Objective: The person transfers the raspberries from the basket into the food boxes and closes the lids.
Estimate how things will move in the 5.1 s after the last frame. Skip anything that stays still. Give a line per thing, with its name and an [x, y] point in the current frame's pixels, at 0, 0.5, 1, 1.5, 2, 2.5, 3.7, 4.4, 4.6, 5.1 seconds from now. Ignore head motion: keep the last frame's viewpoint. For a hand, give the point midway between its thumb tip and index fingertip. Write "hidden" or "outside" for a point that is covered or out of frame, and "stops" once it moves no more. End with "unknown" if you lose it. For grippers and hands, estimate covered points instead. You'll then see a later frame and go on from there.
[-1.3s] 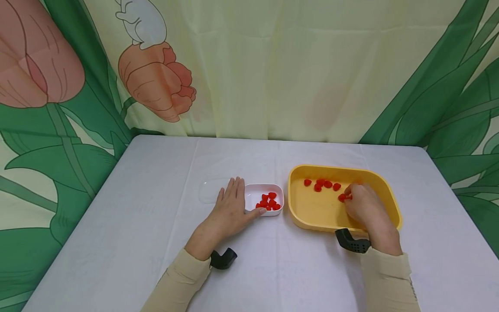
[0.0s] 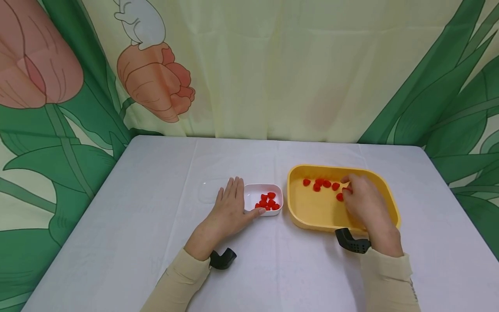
red raspberry: [349, 188] [341, 186] [333, 183] [320, 182] [308, 184] [287, 186] [258, 198] [248, 198] stops
right hand: [345, 189] [336, 184] [331, 183] [319, 183] [303, 185] [284, 189] [259, 201] [261, 198] [267, 194] [288, 183]

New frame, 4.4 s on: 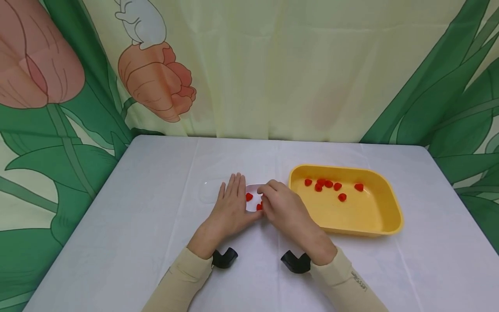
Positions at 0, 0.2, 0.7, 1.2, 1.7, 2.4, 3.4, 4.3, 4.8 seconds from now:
right hand: [263, 198] [268, 194] [290, 183] [313, 178] [331, 179] [344, 185] [342, 196] [333, 189] [335, 194]

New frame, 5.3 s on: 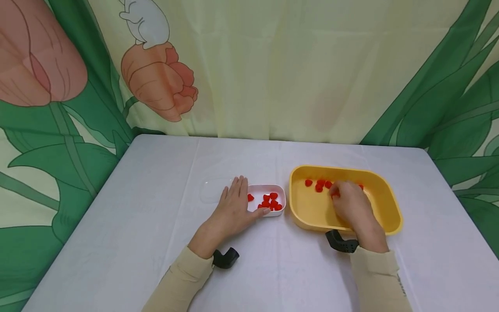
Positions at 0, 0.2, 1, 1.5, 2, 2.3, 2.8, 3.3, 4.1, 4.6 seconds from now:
red raspberry: [335, 195] [337, 193] [334, 185] [331, 183] [324, 181] [317, 181] [300, 182] [285, 187] [265, 197] [264, 196]
right hand: [334, 196] [335, 195] [331, 188] [327, 185] [319, 182] [313, 183] [298, 185] [283, 192] [265, 199] [264, 199]

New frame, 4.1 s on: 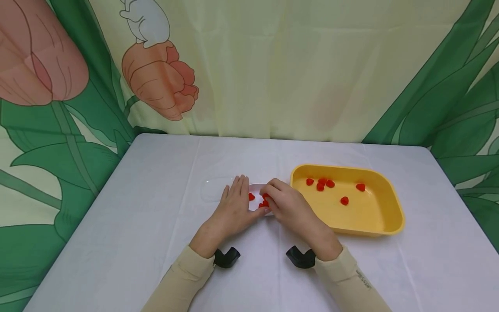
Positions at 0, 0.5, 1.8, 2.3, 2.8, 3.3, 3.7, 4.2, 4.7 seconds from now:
right hand: [266, 199] [264, 199] [301, 179] [315, 178] [328, 180] [338, 184] [343, 187] [346, 195] [344, 202]

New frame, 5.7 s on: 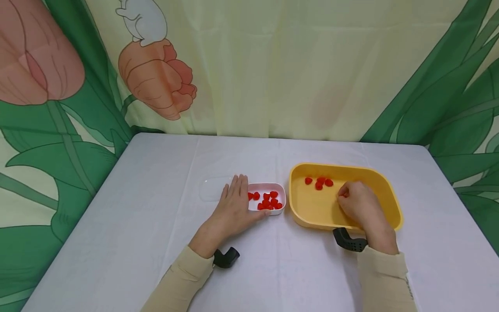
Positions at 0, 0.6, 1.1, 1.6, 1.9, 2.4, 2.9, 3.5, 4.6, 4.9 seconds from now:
red raspberry: [342, 197] [341, 191] [336, 186] [328, 183] [320, 181] [310, 180] [286, 185] [269, 192] [254, 203] [251, 205]
right hand: [342, 200] [339, 192] [333, 190] [325, 186] [317, 183] [306, 181] [283, 188] [267, 195] [262, 199] [263, 197]

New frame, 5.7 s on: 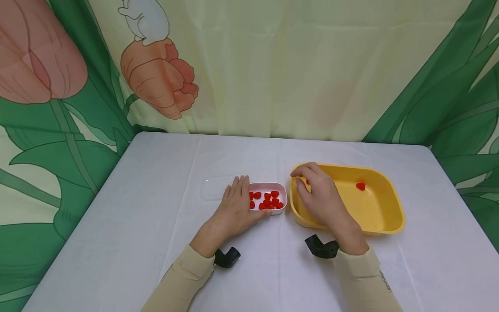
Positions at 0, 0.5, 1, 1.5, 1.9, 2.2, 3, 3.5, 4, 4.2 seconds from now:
right hand: [297, 180] [315, 177] [332, 176] [356, 176] [364, 179] [366, 183] [360, 187] stops

